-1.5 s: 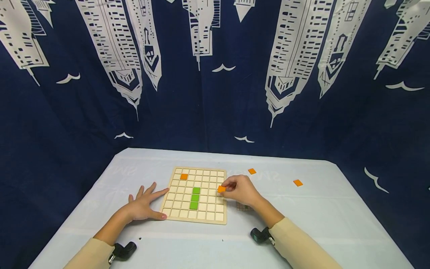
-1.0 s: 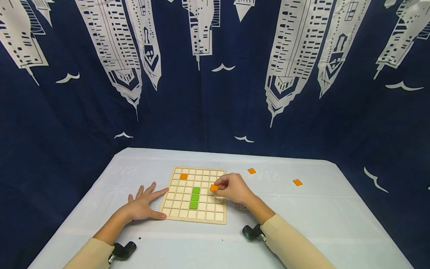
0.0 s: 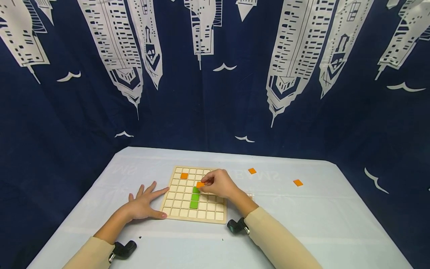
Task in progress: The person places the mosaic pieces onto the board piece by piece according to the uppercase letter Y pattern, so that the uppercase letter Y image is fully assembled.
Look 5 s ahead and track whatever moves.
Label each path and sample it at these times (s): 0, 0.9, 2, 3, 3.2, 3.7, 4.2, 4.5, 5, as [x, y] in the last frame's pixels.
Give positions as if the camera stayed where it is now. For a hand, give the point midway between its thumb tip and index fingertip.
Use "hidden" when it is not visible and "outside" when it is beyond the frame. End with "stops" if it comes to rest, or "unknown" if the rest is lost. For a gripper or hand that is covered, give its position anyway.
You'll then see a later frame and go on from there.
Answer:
orange square mosaic tile: [200, 185] [193, 181] [191, 182] stops
right hand: [205, 187] [198, 183] [195, 183] [194, 183] [195, 183] [199, 180] [209, 177] [218, 178] [229, 180]

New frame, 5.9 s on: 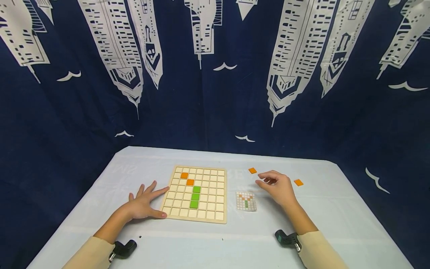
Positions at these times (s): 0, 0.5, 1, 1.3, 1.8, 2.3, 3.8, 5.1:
right hand: [262, 179] [278, 180] [290, 179] [296, 177] [301, 180] [304, 184] [304, 185] [301, 186]

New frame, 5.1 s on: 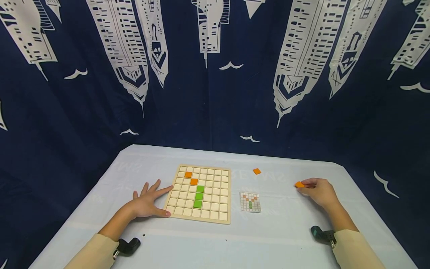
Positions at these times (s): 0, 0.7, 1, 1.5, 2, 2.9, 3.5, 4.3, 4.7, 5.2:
orange square mosaic tile: [300, 185] [295, 186] [291, 188] [285, 191] [278, 193] [259, 197] [248, 197] [237, 195] [232, 193] [226, 191]
right hand: [306, 188] [300, 189] [296, 191] [290, 193] [282, 195] [264, 199] [254, 199] [242, 198] [238, 196] [231, 193]

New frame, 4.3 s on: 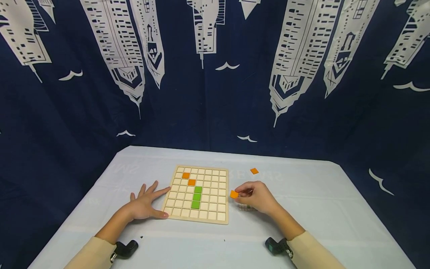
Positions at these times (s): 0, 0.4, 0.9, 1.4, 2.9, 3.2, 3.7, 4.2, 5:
orange square mosaic tile: [234, 195] [229, 193] [223, 191] [218, 188] [207, 183] stops
right hand: [240, 198] [235, 195] [229, 193] [224, 189] [213, 185] [213, 185] [213, 185] [215, 183] [226, 178]

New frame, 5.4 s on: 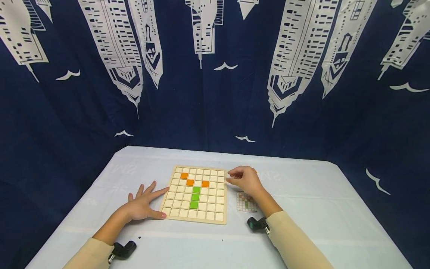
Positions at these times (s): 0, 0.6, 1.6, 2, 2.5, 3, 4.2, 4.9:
right hand: [232, 177] [244, 176] [258, 170] [257, 171] stops

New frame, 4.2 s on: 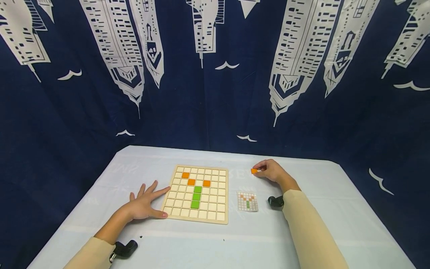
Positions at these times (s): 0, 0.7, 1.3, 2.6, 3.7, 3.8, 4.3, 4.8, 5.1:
orange square mosaic tile: [254, 171] [254, 172] [255, 174] [246, 179] [234, 181] [233, 181] [227, 181] [223, 180] [220, 178]
right hand: [259, 172] [259, 173] [259, 175] [251, 181] [239, 183] [238, 183] [232, 182] [227, 181] [224, 181]

